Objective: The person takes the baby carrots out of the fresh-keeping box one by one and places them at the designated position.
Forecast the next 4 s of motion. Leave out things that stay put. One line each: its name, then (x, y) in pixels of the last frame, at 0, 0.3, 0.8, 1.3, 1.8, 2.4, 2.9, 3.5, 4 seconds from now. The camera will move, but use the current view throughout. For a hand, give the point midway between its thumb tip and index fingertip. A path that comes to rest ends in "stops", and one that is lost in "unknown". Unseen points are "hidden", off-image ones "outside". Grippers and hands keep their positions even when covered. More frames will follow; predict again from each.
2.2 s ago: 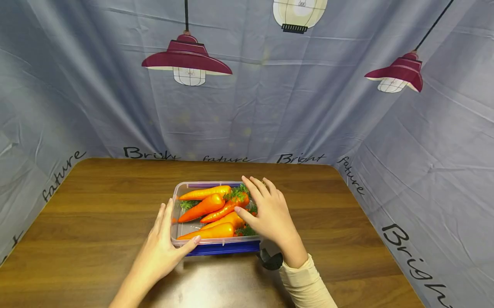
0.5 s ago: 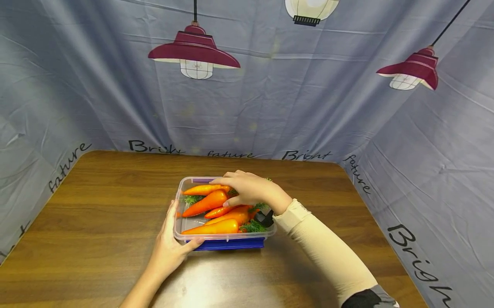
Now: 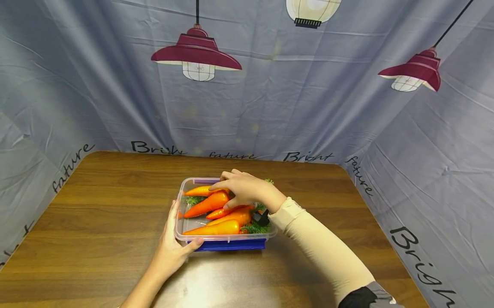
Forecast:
thick red-orange carrot: (208, 204) (209, 205) (207, 207) (206, 209) (204, 209) (205, 210) (211, 207) (234, 190) (268, 171)
right hand: (220, 201) (220, 204) (217, 206) (213, 209) (207, 212) (206, 215) (208, 213) (232, 190) (265, 168)

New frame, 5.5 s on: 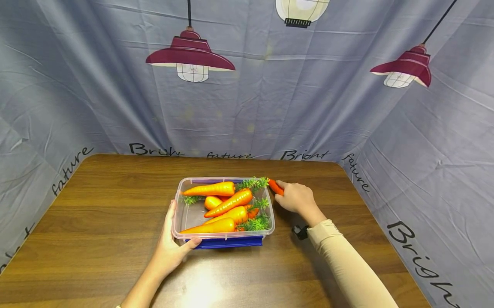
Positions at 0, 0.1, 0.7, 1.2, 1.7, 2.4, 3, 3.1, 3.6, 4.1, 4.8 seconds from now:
right hand: (282, 188) (282, 188) (279, 189) (279, 190) (281, 188) (268, 169) (242, 175) (237, 177) (228, 189) (224, 191) (217, 192)

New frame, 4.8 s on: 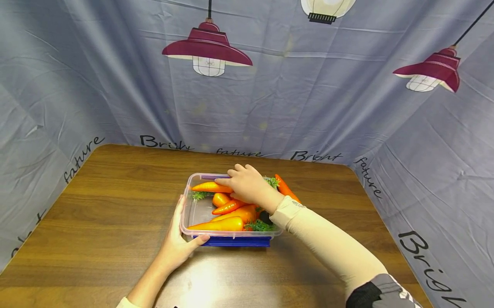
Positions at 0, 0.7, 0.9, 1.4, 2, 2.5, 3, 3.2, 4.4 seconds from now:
light orange carrot: (220, 187) (219, 187) (219, 186) (220, 184) (221, 184) (224, 180) (238, 171) (249, 166) (304, 177)
right hand: (227, 190) (218, 186) (218, 186) (218, 185) (221, 183) (225, 179) (240, 169) (250, 163) (306, 171)

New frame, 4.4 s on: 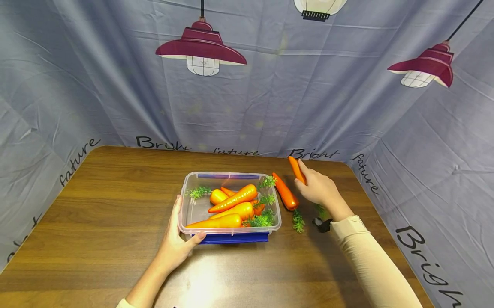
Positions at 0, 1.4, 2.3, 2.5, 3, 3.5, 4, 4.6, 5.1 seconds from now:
light orange carrot: (300, 175) (303, 192) (308, 191) stops
right hand: (302, 169) (304, 184) (261, 174) (252, 179) (240, 191) (238, 196) (240, 196) (237, 194) (238, 190)

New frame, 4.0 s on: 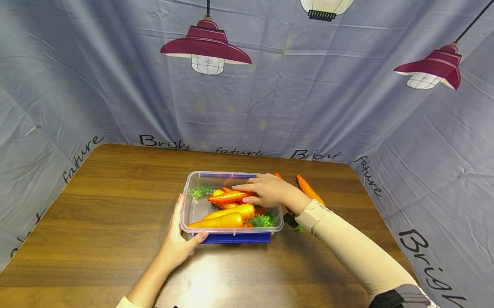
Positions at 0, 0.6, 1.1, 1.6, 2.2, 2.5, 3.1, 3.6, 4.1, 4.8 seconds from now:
slender orange carrot: (237, 197) (237, 194) (241, 189) (247, 184) (276, 177) (299, 181) (306, 196) (303, 198) stops
right hand: (242, 196) (239, 194) (241, 190) (247, 184) (275, 176) (298, 178) (307, 189) (304, 192) (304, 196) (302, 199)

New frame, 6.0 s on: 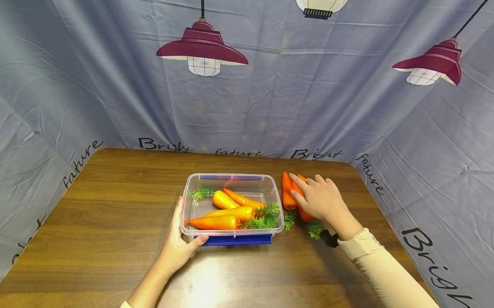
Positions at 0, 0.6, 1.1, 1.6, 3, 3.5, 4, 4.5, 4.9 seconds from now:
tapered orange carrot: (216, 223) (216, 223) (216, 223) (216, 223) (215, 220) (215, 220) (214, 218) (221, 211) (227, 198)
right hand: (296, 184) (253, 185) (226, 206) (216, 217) (212, 223) (212, 222) (213, 221) (218, 211) (227, 197)

